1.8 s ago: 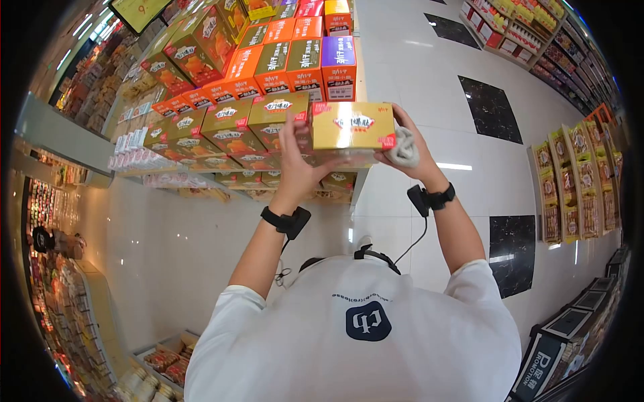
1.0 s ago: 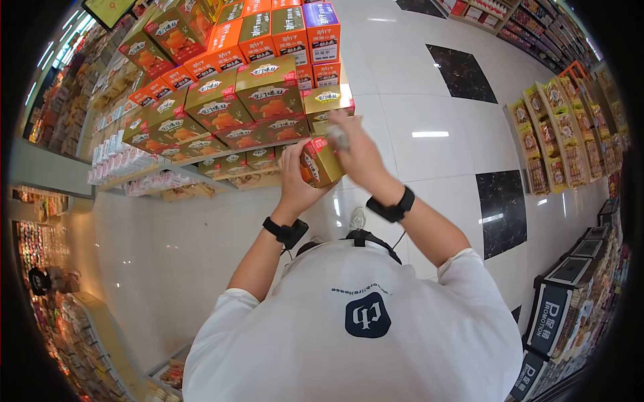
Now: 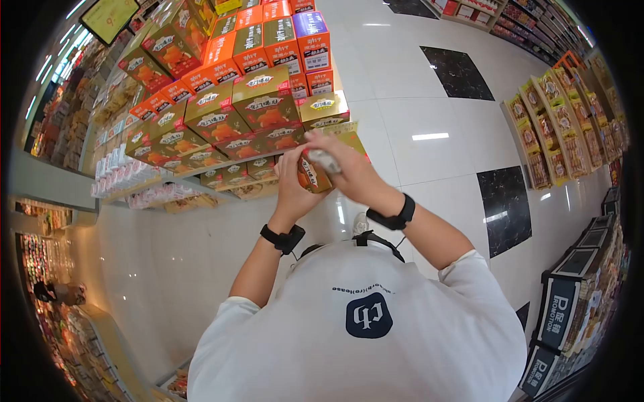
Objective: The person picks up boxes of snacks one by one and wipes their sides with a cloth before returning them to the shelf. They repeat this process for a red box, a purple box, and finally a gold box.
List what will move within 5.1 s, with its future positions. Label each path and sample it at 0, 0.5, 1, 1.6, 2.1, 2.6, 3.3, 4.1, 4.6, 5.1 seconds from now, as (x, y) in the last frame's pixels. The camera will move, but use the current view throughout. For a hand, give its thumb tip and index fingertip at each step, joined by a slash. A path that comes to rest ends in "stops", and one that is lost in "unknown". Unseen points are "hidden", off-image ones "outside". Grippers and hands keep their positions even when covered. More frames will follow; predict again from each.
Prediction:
gold snack box: (337, 153) (330, 161) (343, 155) (335, 156) (341, 154) (340, 155) (332, 140) (343, 127) (369, 137) (368, 160)
grey-white cloth: (323, 161) (374, 142) (382, 138) (338, 142) (315, 149) (356, 120) (348, 133) (388, 134) (407, 145) (390, 129)
left hand: (335, 184)/(308, 145) (329, 184)/(299, 146) (311, 147)/(313, 135) (311, 153)/(314, 139) (311, 153)/(313, 138) (309, 152)/(313, 139) (305, 139)/(313, 133) (305, 128)/(321, 124) (335, 152)/(330, 118) (363, 179)/(358, 140)
right hand: (324, 158)/(316, 139) (362, 139)/(361, 127) (369, 125)/(369, 124) (336, 156)/(338, 124) (331, 154)/(319, 131) (356, 137)/(353, 112) (351, 160)/(339, 137) (388, 136)/(383, 118) (396, 125)/(394, 123) (392, 129)/(394, 114)

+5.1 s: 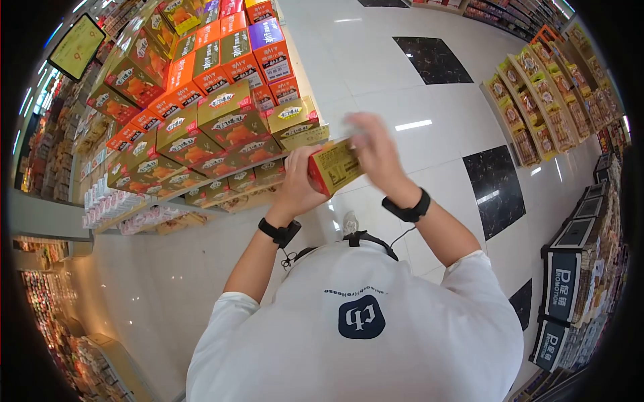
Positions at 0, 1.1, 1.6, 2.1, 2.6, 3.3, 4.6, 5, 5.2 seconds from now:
gold snack box: (336, 167) (317, 162) (323, 165) (327, 168) (289, 180) (308, 153) (304, 119) (321, 107) (317, 98)
grey-white cloth: (354, 133) (326, 145) (359, 144) (296, 154) (275, 162) (303, 158) (355, 131) (357, 145) (345, 141)
left hand: (335, 186)/(323, 149) (324, 182)/(300, 148) (302, 161)/(285, 139) (293, 164)/(298, 154) (263, 173)/(270, 161) (281, 147)/(282, 138) (265, 115)/(281, 111) (266, 108)/(287, 100) (323, 130)/(280, 107)
right hand: (357, 133)/(357, 116) (333, 159)/(322, 144) (347, 141)/(354, 126) (309, 157)/(303, 139) (287, 180)/(269, 162) (316, 165)/(297, 151) (348, 131)/(349, 112) (350, 122)/(345, 111) (336, 126)/(344, 107)

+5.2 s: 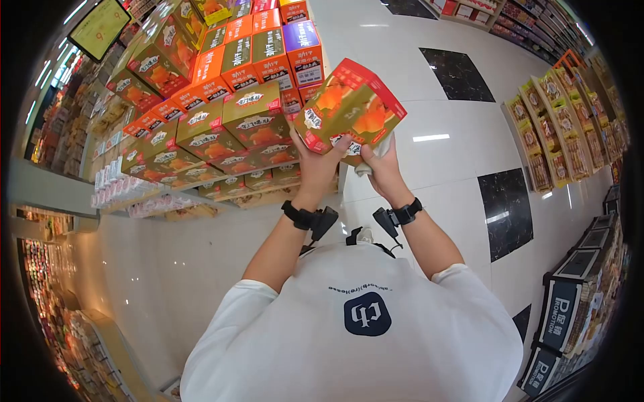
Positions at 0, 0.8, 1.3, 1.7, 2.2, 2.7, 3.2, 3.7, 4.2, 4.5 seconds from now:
gold snack box: (349, 111) (354, 134) (336, 144) (338, 142) (337, 142) (329, 151) (333, 136) (341, 136) (351, 154) (341, 132)
grey-white cloth: (372, 157) (327, 152) (361, 121) (368, 143) (391, 140) (345, 130) (376, 139) (382, 140) (388, 140) (391, 141)
left hand: (354, 145)/(311, 115) (338, 164)/(322, 128) (340, 166)/(318, 125) (344, 168)/(324, 105) (340, 161)/(306, 121) (342, 171)/(313, 133) (342, 157)/(299, 127) (367, 169)/(354, 133) (301, 135)/(317, 132) (306, 142)/(307, 131)
right hand: (365, 141)/(374, 121) (343, 152)/(326, 128) (357, 133)/(350, 112) (354, 168)/(359, 118) (384, 135)/(384, 115) (343, 141)/(336, 122) (374, 129)/(369, 121) (382, 122)/(360, 121) (389, 134)/(366, 136) (397, 122)/(388, 118)

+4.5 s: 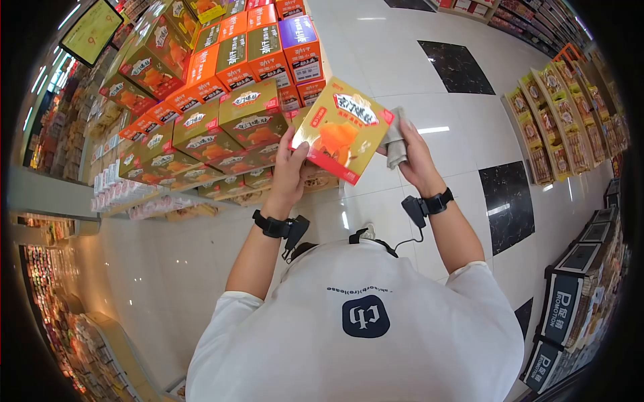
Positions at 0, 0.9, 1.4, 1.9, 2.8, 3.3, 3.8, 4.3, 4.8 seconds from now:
gold snack box: (342, 131) (351, 134) (351, 141) (348, 135) (343, 126) (343, 119) (353, 125) (344, 124) (337, 126)
grey-white cloth: (393, 139) (330, 125) (367, 108) (376, 103) (348, 145) (353, 158) (399, 137) (337, 163) (361, 151)
left hand: (305, 142)/(306, 130) (339, 170)/(321, 145) (342, 174)/(321, 148) (337, 165)/(319, 145) (332, 160)/(315, 140) (331, 152)/(319, 139) (331, 148)/(326, 136) (326, 134)/(321, 136) (329, 133)/(326, 137)
right hand: (399, 119)/(389, 115) (343, 132)/(331, 104) (366, 127)/(358, 103) (371, 130)/(363, 106) (365, 153)/(348, 140) (376, 162)/(357, 147) (381, 135)/(387, 116) (351, 166)/(335, 146) (369, 162)/(355, 144)

